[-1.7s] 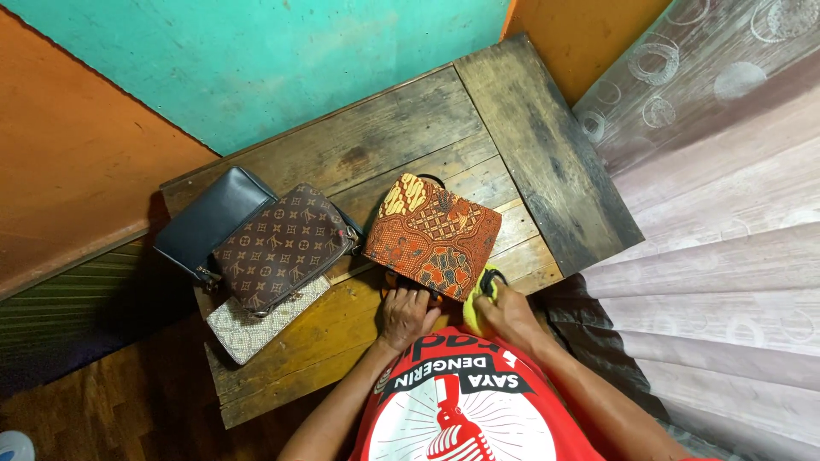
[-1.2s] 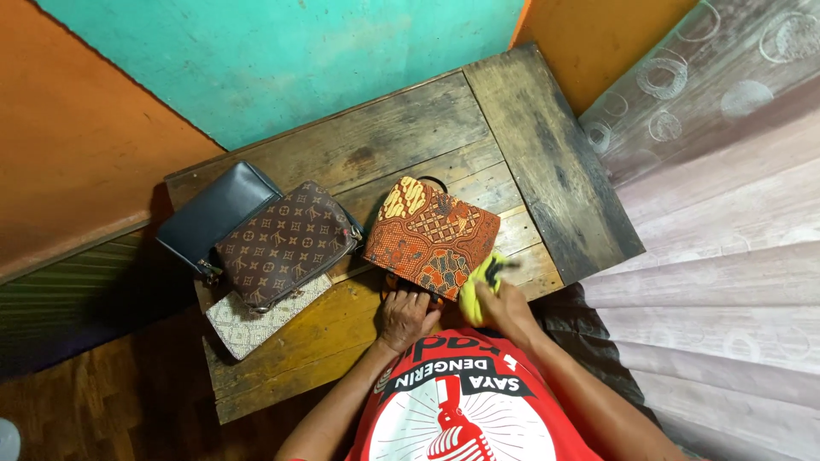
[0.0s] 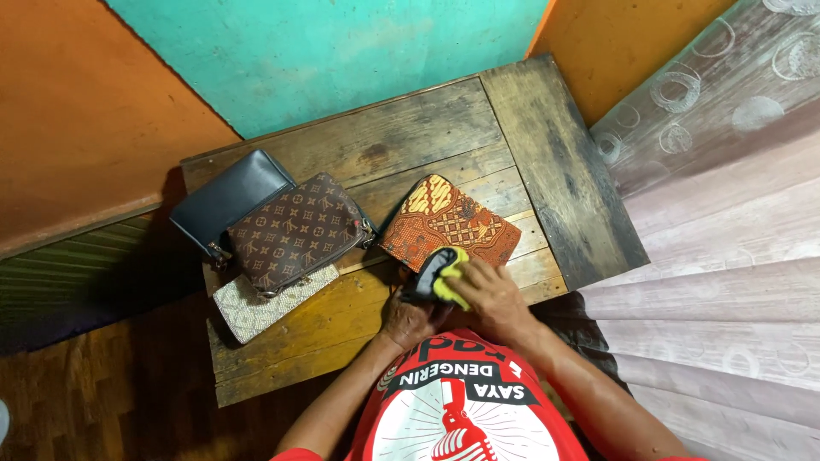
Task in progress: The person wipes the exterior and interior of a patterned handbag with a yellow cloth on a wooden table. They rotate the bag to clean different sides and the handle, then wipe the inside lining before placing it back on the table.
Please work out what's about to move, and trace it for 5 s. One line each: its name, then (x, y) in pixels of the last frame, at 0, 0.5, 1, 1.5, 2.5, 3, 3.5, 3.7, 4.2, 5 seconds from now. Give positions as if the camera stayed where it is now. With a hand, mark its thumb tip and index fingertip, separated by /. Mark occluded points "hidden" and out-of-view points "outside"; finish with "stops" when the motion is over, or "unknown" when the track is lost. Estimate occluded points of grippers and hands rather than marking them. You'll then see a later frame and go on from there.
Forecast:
orange batik-patterned handbag: (447, 234) (447, 235) (441, 237) (439, 238) (462, 261) (467, 261) (464, 263) (475, 258) (469, 261) (464, 255)
yellow and grey cloth: (443, 277) (465, 287) (481, 285) (494, 272) (488, 227) (453, 221) (461, 189) (407, 235) (433, 206) (388, 230)
left hand: (448, 309)/(437, 300) (432, 314)/(428, 306) (438, 309)/(428, 302) (439, 308)/(426, 303) (443, 331)/(430, 318) (443, 327)/(428, 315) (449, 328)/(432, 312) (442, 330)/(425, 321) (442, 327)/(430, 315) (437, 313)/(429, 310)
right hand: (452, 296)/(451, 275) (471, 313)/(470, 285) (479, 311)/(482, 288) (481, 279)/(488, 277) (489, 259)/(489, 238) (457, 241)/(452, 231) (468, 213)/(461, 204) (409, 263)/(401, 244) (437, 226)/(429, 218) (413, 233)/(422, 231)

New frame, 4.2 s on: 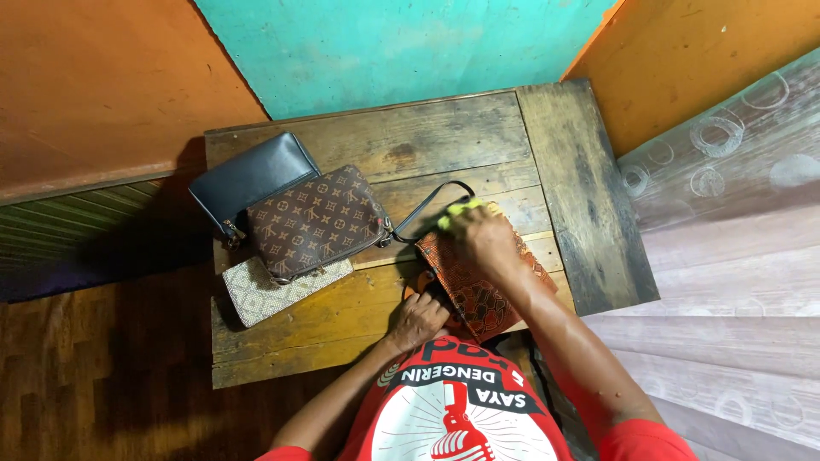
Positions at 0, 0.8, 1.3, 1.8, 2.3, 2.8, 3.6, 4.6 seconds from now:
orange batik-patterned handbag: (482, 271) (479, 265) (475, 264) (479, 267) (482, 257) (480, 254) (471, 260) (476, 251)
yellow and grey cloth: (460, 213) (409, 230) (396, 231) (468, 192) (481, 298) (476, 284) (459, 203) (445, 276)
left hand: (446, 334)/(437, 320) (444, 319)/(437, 315) (461, 321)/(445, 303) (444, 323)/(438, 316) (444, 315)/(427, 324) (437, 326)/(430, 314) (442, 319)/(435, 311) (444, 314)/(427, 318)
right hand: (461, 233)/(453, 224) (435, 236)/(443, 235) (405, 246)/(419, 235) (472, 201)/(477, 198) (488, 329)/(482, 302) (483, 318)/(482, 290) (455, 229)/(450, 215) (459, 297)/(451, 277)

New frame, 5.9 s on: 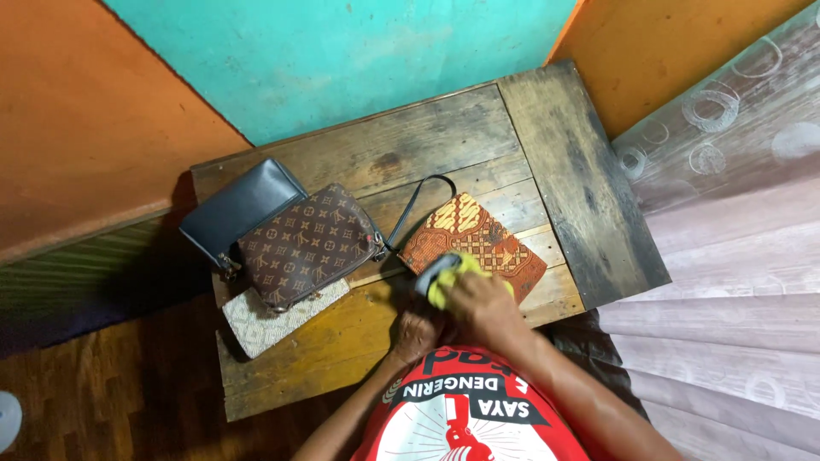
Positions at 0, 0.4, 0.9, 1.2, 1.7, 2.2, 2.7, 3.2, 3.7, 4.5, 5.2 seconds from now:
orange batik-patterned handbag: (471, 254) (462, 260) (465, 259) (465, 260) (460, 245) (448, 245) (440, 228) (456, 228) (451, 242) (457, 227) (428, 246)
yellow and grey cloth: (448, 277) (544, 240) (549, 257) (548, 264) (542, 260) (540, 256) (537, 249) (407, 236) (444, 226) (416, 239) (485, 252)
left hand: (444, 320)/(434, 312) (452, 325)/(436, 315) (449, 323)/(435, 316) (446, 327)/(432, 320) (438, 324)/(425, 317) (402, 304)/(399, 312) (417, 292)/(419, 282) (431, 293)/(406, 294) (423, 307)/(420, 292) (430, 295)/(425, 275) (402, 299)/(400, 283)
right hand: (453, 289)/(456, 285) (531, 259)/(540, 238) (546, 280)/(555, 258) (539, 281)/(551, 261) (531, 278)/(543, 258) (531, 281)/(543, 255) (533, 266)/(543, 246) (414, 262)/(407, 228) (452, 259)/(452, 224) (425, 258)/(416, 234) (476, 231)/(475, 224)

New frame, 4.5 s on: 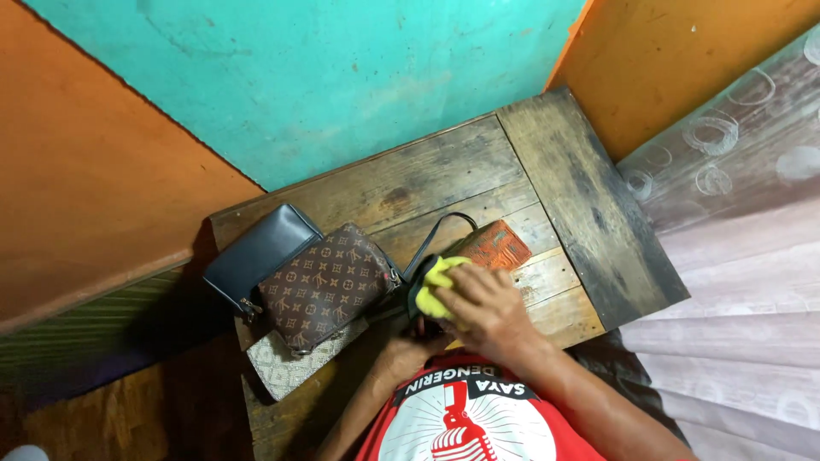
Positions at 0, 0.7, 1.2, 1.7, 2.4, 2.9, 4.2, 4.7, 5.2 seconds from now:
orange batik-patterned handbag: (474, 268) (446, 284) (438, 274) (448, 276) (441, 264) (458, 265) (444, 271) (449, 268) (465, 243)
yellow and grey cloth: (437, 286) (502, 285) (523, 265) (439, 255) (479, 287) (510, 265) (511, 274) (525, 275) (546, 280)
left hand: (453, 337)/(446, 316) (425, 341)/(421, 324) (418, 321)/(413, 344) (430, 317)/(414, 340) (419, 297)/(413, 312) (444, 306)/(432, 314) (416, 290)/(415, 308) (415, 287)/(418, 306) (451, 297)/(434, 306)
right hand: (446, 303)/(436, 282) (492, 265)/(490, 257) (527, 264)/(525, 252) (439, 274)/(449, 259) (470, 317)/(476, 294) (517, 271)/(519, 243) (505, 300)/(510, 278) (510, 275)/(511, 285) (534, 280)/(535, 289)

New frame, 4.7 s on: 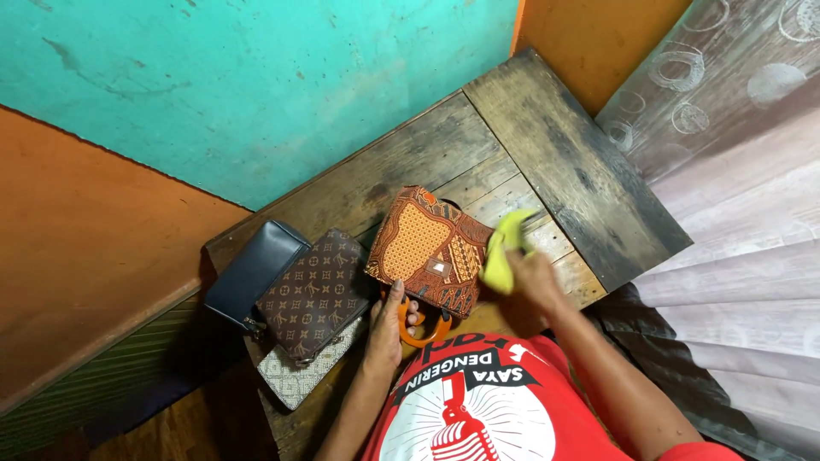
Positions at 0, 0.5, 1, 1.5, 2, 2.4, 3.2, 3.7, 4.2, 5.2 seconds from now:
orange batik-patterned handbag: (429, 254) (444, 225) (487, 238) (465, 255) (456, 260) (464, 262) (474, 258) (480, 249) (478, 252) (469, 261)
yellow and grey cloth: (507, 247) (525, 249) (465, 265) (523, 255) (473, 218) (447, 230) (392, 249) (430, 278) (445, 299) (444, 222)
left hand: (397, 278)/(405, 296) (438, 281)/(424, 293) (467, 313)/(444, 302) (438, 313)/(435, 306) (442, 321)/(437, 318) (445, 320)/(440, 318) (438, 324)/(431, 330) (452, 323)/(448, 318) (451, 322)/(440, 319) (438, 320)/(434, 321)
right hand: (492, 249)/(496, 260) (512, 251)/(517, 260) (472, 286)/(468, 258) (512, 281)/(522, 257) (472, 255)/(477, 232) (453, 262)/(448, 232) (408, 253)/(401, 254) (450, 300)/(434, 278) (459, 315)/(457, 297) (456, 246)/(442, 228)

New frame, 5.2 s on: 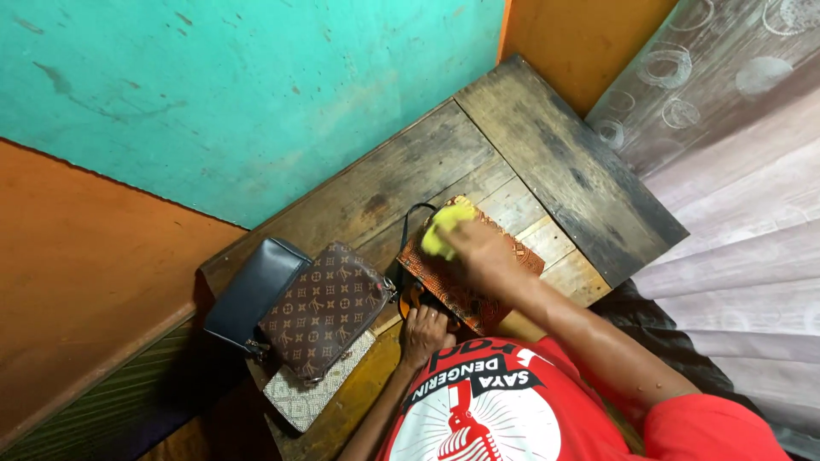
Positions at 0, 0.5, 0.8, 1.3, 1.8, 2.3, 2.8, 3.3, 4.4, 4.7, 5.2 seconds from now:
orange batik-patterned handbag: (469, 266) (460, 272) (463, 269) (468, 266) (465, 262) (468, 263) (469, 267) (469, 260) (477, 279) (500, 265) (511, 259)
yellow and grey cloth: (446, 228) (471, 200) (526, 243) (544, 257) (537, 252) (539, 254) (542, 255) (538, 253) (484, 238) (464, 263) (477, 262)
left hand: (443, 328)/(439, 329) (443, 331)/(438, 327) (446, 337)/(439, 327) (452, 331)/(439, 316) (445, 331)/(440, 322) (447, 334)/(442, 317) (458, 339)/(454, 327) (467, 296)/(445, 300) (479, 327)/(482, 343) (486, 321)/(487, 343) (500, 316)/(493, 347)
right hand: (459, 252)/(444, 235) (473, 229)/(469, 201) (522, 258)/(527, 242) (536, 271)/(546, 254) (531, 269)/(540, 248) (533, 268)/(543, 248) (539, 267)/(544, 248) (530, 275)/(530, 252) (504, 256)/(478, 226) (486, 288)/(457, 254) (499, 288)/(471, 252)

